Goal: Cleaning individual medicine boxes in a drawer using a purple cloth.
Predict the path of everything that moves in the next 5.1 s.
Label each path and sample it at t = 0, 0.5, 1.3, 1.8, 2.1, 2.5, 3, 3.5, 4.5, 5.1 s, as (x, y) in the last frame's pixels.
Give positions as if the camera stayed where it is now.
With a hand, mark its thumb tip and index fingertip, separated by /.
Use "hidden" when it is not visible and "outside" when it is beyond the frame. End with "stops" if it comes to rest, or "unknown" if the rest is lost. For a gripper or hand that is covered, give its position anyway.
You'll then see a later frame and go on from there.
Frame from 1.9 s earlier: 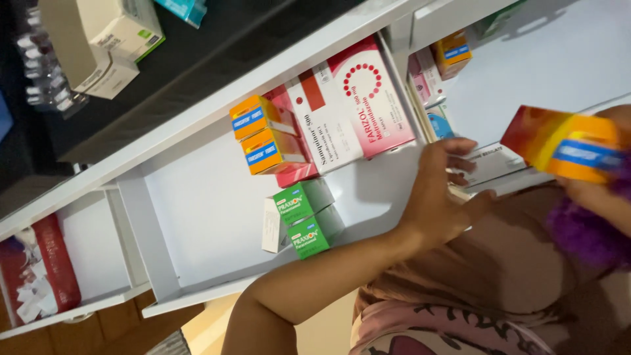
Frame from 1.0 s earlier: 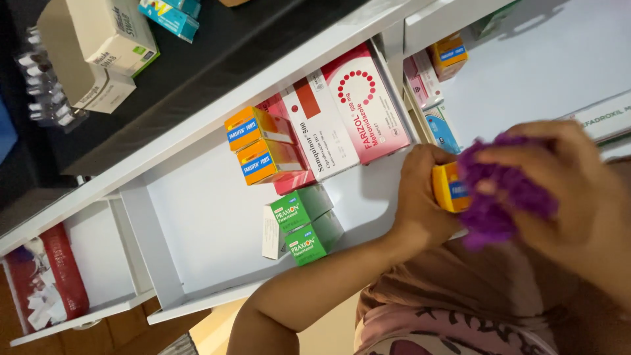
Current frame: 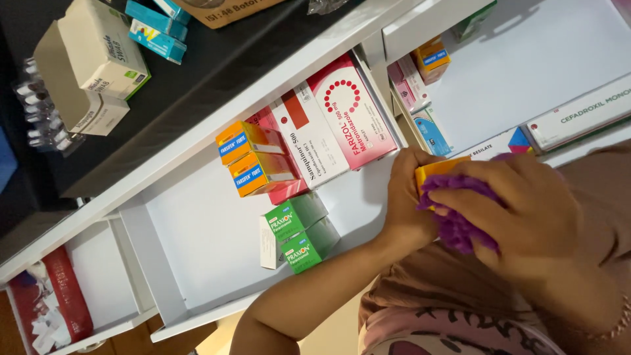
purple chenille cloth: (463, 209) (475, 205) (483, 215) (464, 200) (478, 215) (493, 208) (495, 186) (488, 198) (475, 213) (483, 225)
orange Farsifen Forte box: (446, 181) (447, 185) (424, 184) (426, 194) (431, 192) (433, 195) (435, 194) (445, 188) (421, 193) (423, 188)
left hand: (454, 201)/(436, 168) (467, 207)/(435, 170) (417, 180)/(435, 161) (406, 169)/(446, 166) (412, 166)/(448, 160) (430, 183)/(449, 163) (418, 165)/(444, 172) (421, 144)/(460, 128) (415, 157)/(453, 137) (413, 151)/(453, 129)
right hand: (462, 221)/(441, 191) (474, 215)/(453, 187) (473, 228)/(463, 209) (440, 207)/(435, 192) (449, 230)/(444, 212) (460, 218)/(471, 193) (470, 173)/(485, 157) (469, 195)/(469, 173) (445, 221)/(457, 207) (448, 238)/(463, 217)

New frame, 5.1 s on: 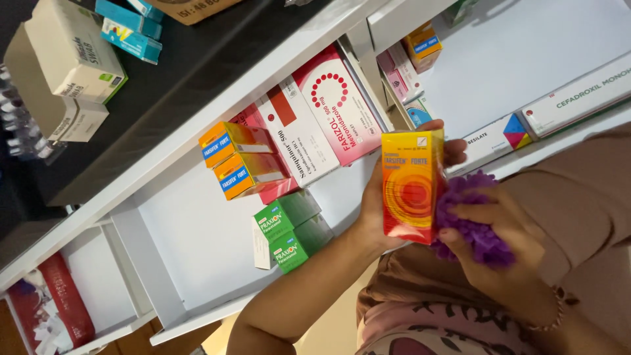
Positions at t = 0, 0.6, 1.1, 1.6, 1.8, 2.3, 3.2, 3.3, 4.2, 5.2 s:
purple chenille cloth: (473, 221) (465, 228) (505, 173) (462, 211) (458, 198) (450, 210) (509, 234) (484, 228) (479, 223) (483, 222)
orange Farsifen Forte box: (412, 185) (406, 173) (425, 186) (407, 169) (404, 168) (404, 165) (425, 182) (427, 186) (438, 180) (417, 181)
left hand: (400, 148)/(440, 124) (381, 151)/(436, 155) (405, 155)/(454, 134) (391, 146)/(436, 146) (389, 150)/(422, 143) (383, 144)/(417, 143) (426, 165)/(423, 128) (431, 171)/(421, 133) (453, 196)/(421, 157) (444, 193)/(411, 165)
right hand: (439, 235)/(453, 213) (437, 246)/(448, 220) (473, 167)/(495, 146) (434, 221)/(450, 202) (434, 197)/(446, 183) (408, 240)/(407, 216) (447, 266)/(452, 239) (451, 251)/(445, 227) (430, 211)/(474, 147) (443, 227)/(473, 161)

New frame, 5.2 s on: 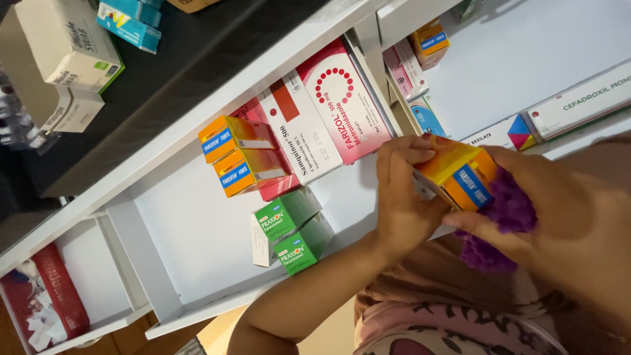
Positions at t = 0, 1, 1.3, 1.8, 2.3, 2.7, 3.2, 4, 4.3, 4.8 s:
purple chenille cloth: (501, 219) (496, 90) (485, 89) (476, 89) (474, 87) (486, 98) (384, 166) (318, 195) (396, 158) (485, 203)
orange Farsifen Forte box: (457, 176) (442, 75) (440, 68) (436, 64) (436, 62) (436, 55) stops
orange Farsifen Forte box: (246, 172) (246, 172) (246, 172) (246, 172) (246, 172) (246, 172) (246, 172) (274, 186) (372, 117) (438, 167)
left hand: (459, 186)/(429, 156) (476, 207)/(474, 194) (478, 217)/(475, 201) (482, 222)/(478, 216) (484, 226)/(478, 209) (481, 227)/(478, 206) (489, 224)/(497, 202) (519, 183)/(526, 155) (475, 207)/(474, 176) (471, 186)/(422, 128)
right hand: (457, 223)/(494, 154) (470, 81)/(461, 62) (465, 83)/(462, 53) (460, 80)/(459, 47) (457, 69)/(469, 42) (457, 89)/(482, 53) (353, 184)/(341, 143) (303, 186)/(289, 172) (389, 151)/(392, 104) (471, 196)/(450, 153)

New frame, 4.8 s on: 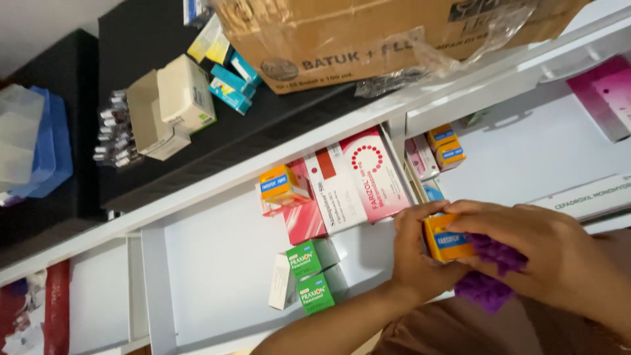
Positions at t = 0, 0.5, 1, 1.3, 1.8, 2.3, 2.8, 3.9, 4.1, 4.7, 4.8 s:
purple chenille cloth: (488, 271) (479, 240) (496, 219) (457, 234) (483, 223) (500, 227) (500, 219) (501, 245) (502, 246) (511, 219) (490, 217)
orange Farsifen Forte box: (450, 238) (443, 232) (437, 227) (434, 230) (431, 234) (439, 230) (440, 233) (447, 239) stops
left hand: (476, 255)/(440, 205) (467, 239)/(440, 219) (463, 231)/(427, 205) (457, 233)/(429, 205) (445, 240)/(427, 215) (462, 235)/(427, 207) (464, 240)/(428, 211) (468, 247)/(444, 212) (466, 245)/(442, 211) (465, 246)/(440, 213) (470, 249)/(440, 214)
right hand: (476, 265)/(460, 228) (437, 271)/(435, 219) (513, 237)/(495, 181) (461, 252)/(440, 210) (443, 241)/(428, 211) (515, 261)/(486, 198) (517, 241)/(487, 190) (474, 264)/(460, 235) (474, 261)/(463, 233) (471, 234)/(451, 210) (476, 216)/(466, 199)

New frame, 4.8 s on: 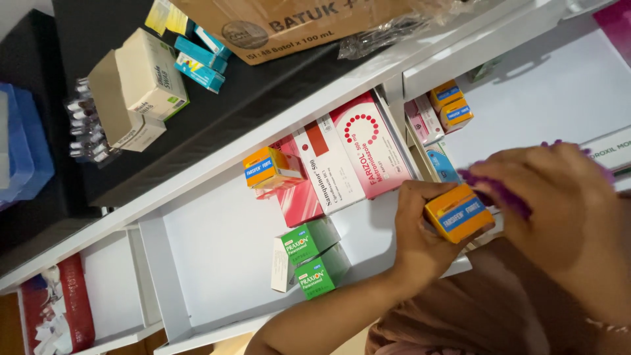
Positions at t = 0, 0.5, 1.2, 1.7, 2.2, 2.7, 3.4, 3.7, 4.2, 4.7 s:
purple chenille cloth: (508, 187) (480, 206) (494, 207) (489, 191) (497, 221) (507, 216) (506, 201) (503, 202) (504, 184) (501, 229)
orange Farsifen Forte box: (457, 213) (424, 189) (427, 203) (435, 212) (425, 201) (438, 204) (436, 203) (436, 203) (432, 200) (436, 196)
left hand: (484, 225)/(449, 189) (448, 201)/(418, 164) (414, 177)/(430, 161) (430, 191)/(437, 170) (424, 183)/(420, 172) (438, 188)/(424, 174) (418, 185)/(420, 172) (413, 180)/(418, 172) (413, 182)/(418, 171) (391, 175)/(417, 155)
right hand: (492, 188)/(479, 169) (461, 212)/(456, 189) (457, 241)/(451, 231) (458, 210)/(454, 200) (455, 265)/(435, 242) (467, 251)/(447, 232) (454, 233)/(440, 216) (452, 247)/(438, 225) (448, 214)/(433, 202) (461, 247)/(452, 240)

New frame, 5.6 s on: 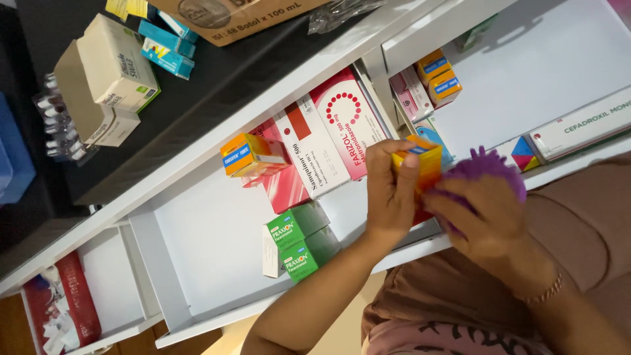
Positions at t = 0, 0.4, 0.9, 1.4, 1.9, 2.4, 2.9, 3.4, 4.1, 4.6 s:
purple chenille cloth: (481, 185) (475, 179) (471, 177) (471, 197) (464, 183) (456, 169) (471, 190) (446, 195) (450, 195) (493, 194)
orange Farsifen Forte box: (421, 177) (423, 182) (416, 179) (401, 169) (408, 169) (411, 173) (411, 177) (408, 173) (407, 175) (412, 181)
left hand: (411, 158)/(410, 145) (411, 155)/(415, 151) (397, 153)/(406, 152) (382, 150)/(378, 142) (387, 154)/(401, 144) (374, 159)/(398, 151) stops
right hand: (434, 204)/(427, 200) (430, 209)/(421, 207) (424, 204)/(415, 199) (415, 215)/(431, 191) (411, 207)/(411, 181) (426, 205)/(417, 176) (441, 234)/(434, 215) (416, 277)/(447, 223) (434, 223)/(478, 184) (513, 234)/(528, 180)

